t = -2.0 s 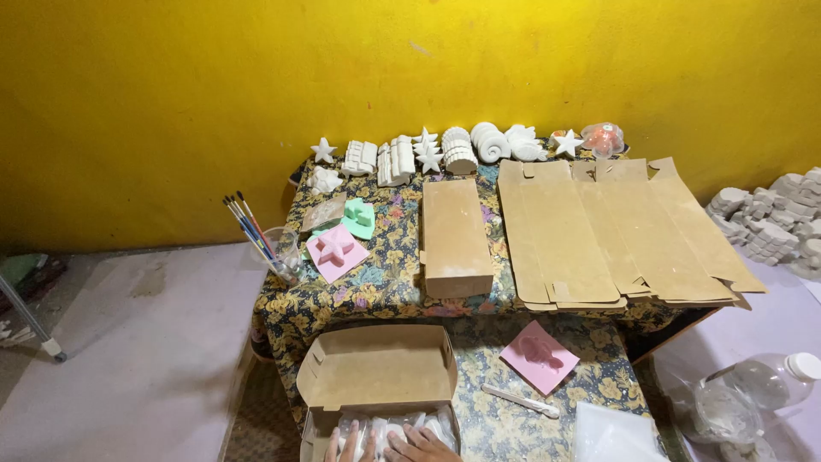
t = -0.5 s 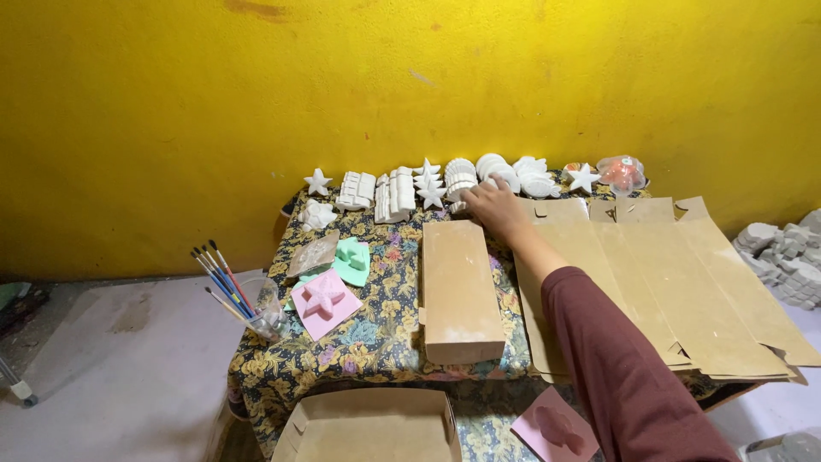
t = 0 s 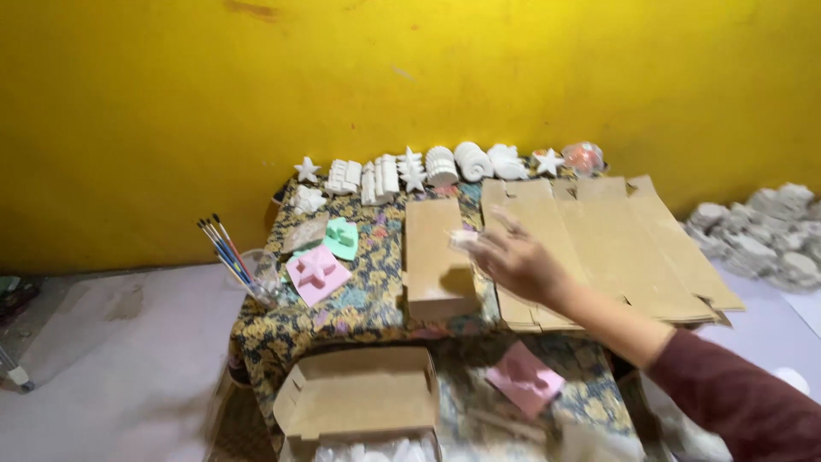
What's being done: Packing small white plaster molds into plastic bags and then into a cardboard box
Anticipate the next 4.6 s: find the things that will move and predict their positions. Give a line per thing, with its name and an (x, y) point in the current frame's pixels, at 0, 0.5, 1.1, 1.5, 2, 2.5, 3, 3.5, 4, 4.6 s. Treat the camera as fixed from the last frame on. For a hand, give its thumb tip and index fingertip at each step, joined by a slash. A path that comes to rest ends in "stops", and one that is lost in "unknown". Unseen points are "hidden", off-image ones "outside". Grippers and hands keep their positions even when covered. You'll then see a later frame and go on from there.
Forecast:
white plaster scallop shell: (464, 240) (486, 449) (465, 405) (466, 415) (468, 426) (474, 431) (476, 434) (481, 435) stops
small metal craft knife: (507, 426) (507, 426) (496, 433) (498, 431) (483, 445) (496, 425) (486, 442) (492, 433) (499, 418) (495, 426)
right hand: (474, 256)/(465, 247) outside (507, 418)/(504, 419) (501, 438)/(500, 427) (493, 452)/(487, 437) (499, 439)/(496, 437) (494, 445)/(484, 432) (499, 444)/(494, 433) (503, 435)/(501, 432) (497, 440)/(491, 429)

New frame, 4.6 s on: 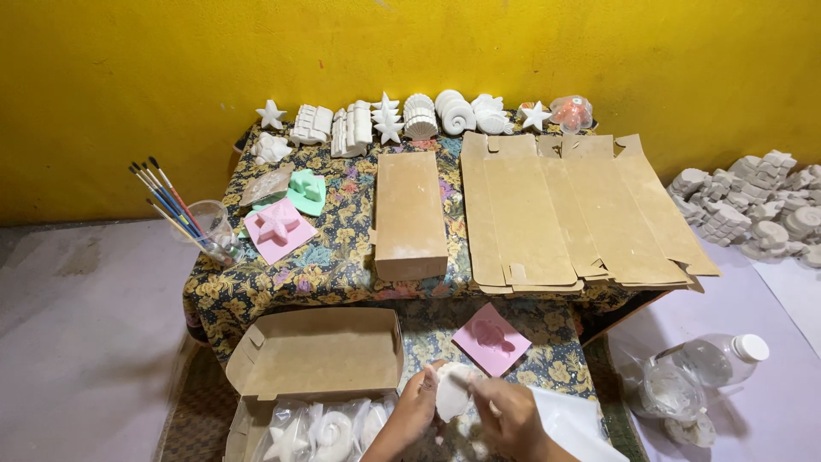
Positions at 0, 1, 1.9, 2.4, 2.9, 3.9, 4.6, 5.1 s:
small metal craft knife: (464, 382) (457, 408) (495, 360) (473, 386) (472, 386) (476, 384) (476, 385) (474, 395)
left hand: (429, 367)/(445, 360) (436, 363)/(449, 360) (427, 362)/(464, 368) (448, 375)/(455, 393) (451, 376)/(454, 396) (449, 369)/(457, 370) (449, 370)/(460, 371) (450, 373)/(462, 376)
right hand: (466, 396)/(460, 386) (465, 414)/(455, 397) (496, 373)/(494, 361) (477, 391)/(473, 383) (480, 388)/(471, 384) (482, 390)/(478, 390) (480, 396)/(481, 397) (479, 401)/(480, 400)

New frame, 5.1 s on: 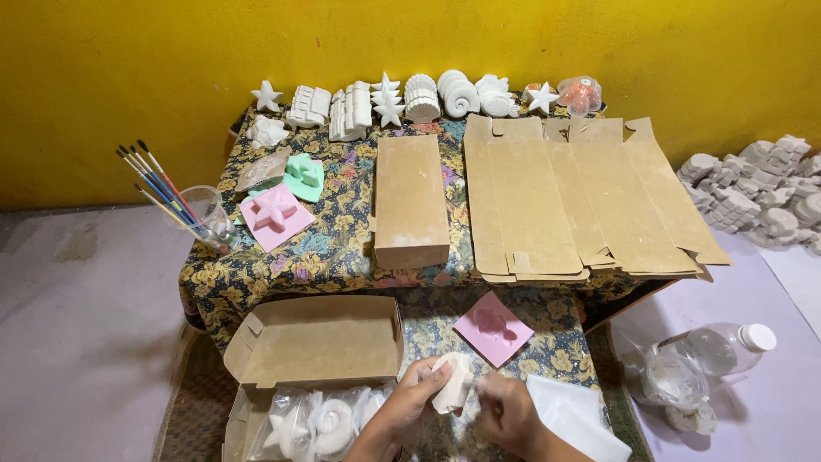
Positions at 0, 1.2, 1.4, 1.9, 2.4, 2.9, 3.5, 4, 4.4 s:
white plaster scallop shell: (450, 382) (459, 373) (460, 362) (457, 356) (462, 358) stops
small metal craft knife: (475, 386) (490, 373) (487, 362) (480, 357) (475, 366) (470, 375) (470, 375) (483, 354) (480, 356)
left hand: (451, 363)/(462, 366) (456, 369)/(457, 366) (436, 351)/(459, 347) (439, 361)/(446, 342) (448, 371)/(447, 352) (456, 377)/(453, 357) (458, 379)/(452, 361) (448, 377)/(447, 356) (447, 376)/(448, 355)
right hand: (479, 392)/(481, 391) (471, 396)/(486, 353) (490, 376)/(492, 362) (486, 377)/(485, 375) (483, 380)/(480, 380) (479, 385)/(478, 386) (477, 386)/(477, 384) (481, 373)/(480, 366) (479, 375)/(480, 366)

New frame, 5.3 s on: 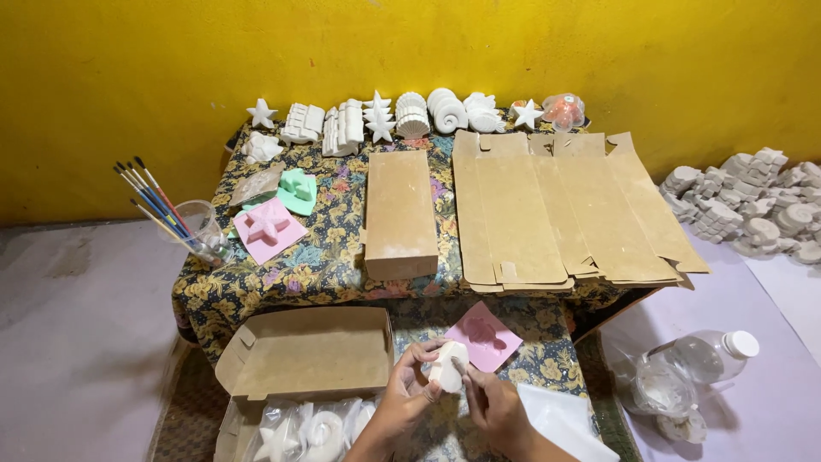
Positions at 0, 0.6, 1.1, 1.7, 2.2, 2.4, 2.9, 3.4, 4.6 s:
white plaster scallop shell: (449, 367) (448, 368) (421, 382) (433, 393) (435, 404) (439, 397) (436, 385) (440, 389) (447, 387)
small metal craft knife: (462, 370) (469, 368) (465, 381) (456, 388) (463, 393) (471, 409) (455, 387) (458, 386) (465, 408)
left hand: (437, 381)/(433, 363) (432, 381)/(433, 364) (414, 348)/(432, 358) (432, 355)/(444, 369) (426, 357)/(451, 357) (430, 356)/(451, 361) (430, 353)/(443, 381) (439, 358)/(447, 379) (438, 359)/(453, 370)
right hand: (466, 392)/(464, 398) (468, 378)/(463, 377) (468, 387)/(461, 380) (457, 398)/(456, 397) (438, 436)/(446, 369) (434, 431)/(453, 380) (464, 394)/(464, 392) (462, 395)/(464, 392) (443, 416)/(456, 368)

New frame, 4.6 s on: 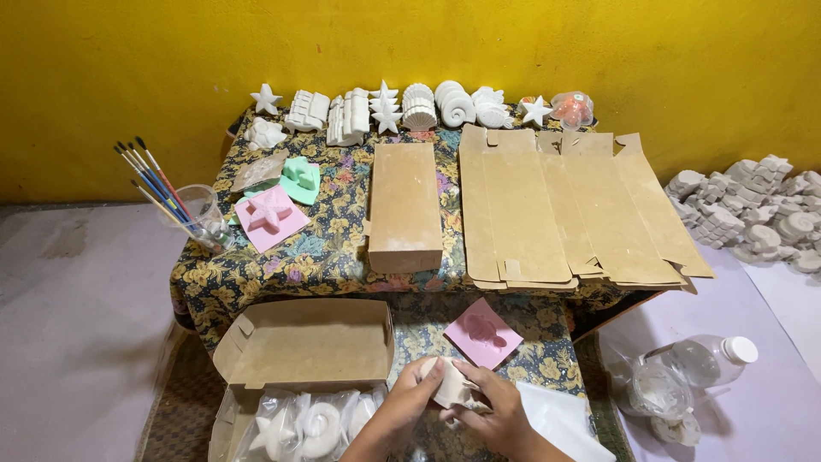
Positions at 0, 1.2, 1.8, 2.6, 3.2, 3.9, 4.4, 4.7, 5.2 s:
white plaster scallop shell: (449, 384) (438, 393) (456, 371) (444, 381) (446, 390) (449, 392) (433, 386) (437, 391) (443, 402)
small metal craft knife: (467, 406) (473, 392) (480, 392) (462, 400) (471, 392) (475, 414) (460, 398) (465, 397) (472, 404)
left hand: (441, 356)/(455, 367) (449, 369)/(449, 388) (437, 360)/(438, 361) (437, 355)/(446, 389) (444, 361)/(461, 389) (446, 362)/(448, 391) (434, 352)/(439, 376) (444, 357)/(445, 381) (457, 389)/(458, 382)
right hand: (444, 413)/(458, 366) (467, 396)/(465, 393) (459, 403)/(481, 362) (465, 406)/(465, 397) (475, 396)/(472, 394) (443, 427)/(467, 375) (466, 400)/(465, 398) (466, 404)/(464, 406) (445, 444)/(438, 372)

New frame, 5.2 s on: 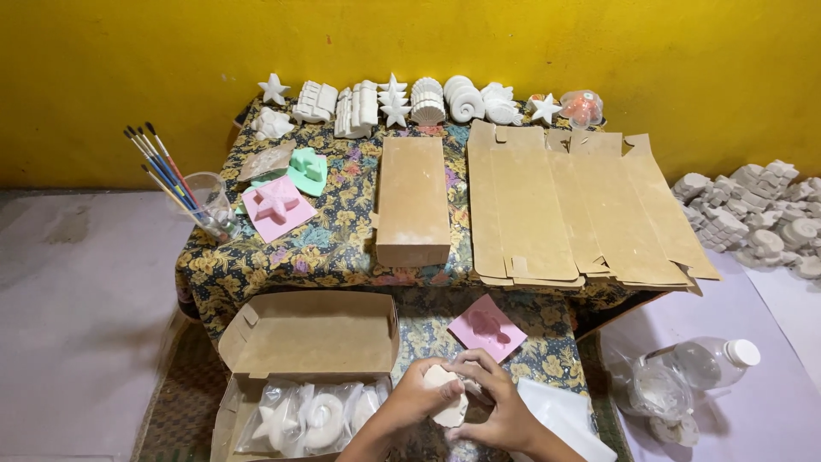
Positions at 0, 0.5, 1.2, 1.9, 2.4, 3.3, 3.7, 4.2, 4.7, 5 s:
small metal craft knife: (476, 398) (457, 400) (459, 398) (458, 394) (458, 396) (470, 414) (466, 397) (470, 384) (467, 391) (470, 399)
left hand: (461, 383)/(461, 376) (439, 347)/(457, 375) (444, 354)/(460, 377) (446, 356)/(447, 390) (448, 355)/(448, 393) (445, 348)/(455, 375) (447, 347)/(448, 376) (451, 356)/(457, 363) (453, 358)/(459, 376) (451, 361)/(456, 367)
right hand: (449, 436)/(443, 366) (463, 403)/(466, 402) (462, 399)/(465, 401) (465, 395)/(463, 393) (467, 397)/(462, 392) (454, 410)/(464, 372) (469, 397)/(471, 397) (471, 390)/(470, 393) (472, 393)/(471, 387) (474, 397)/(470, 393)

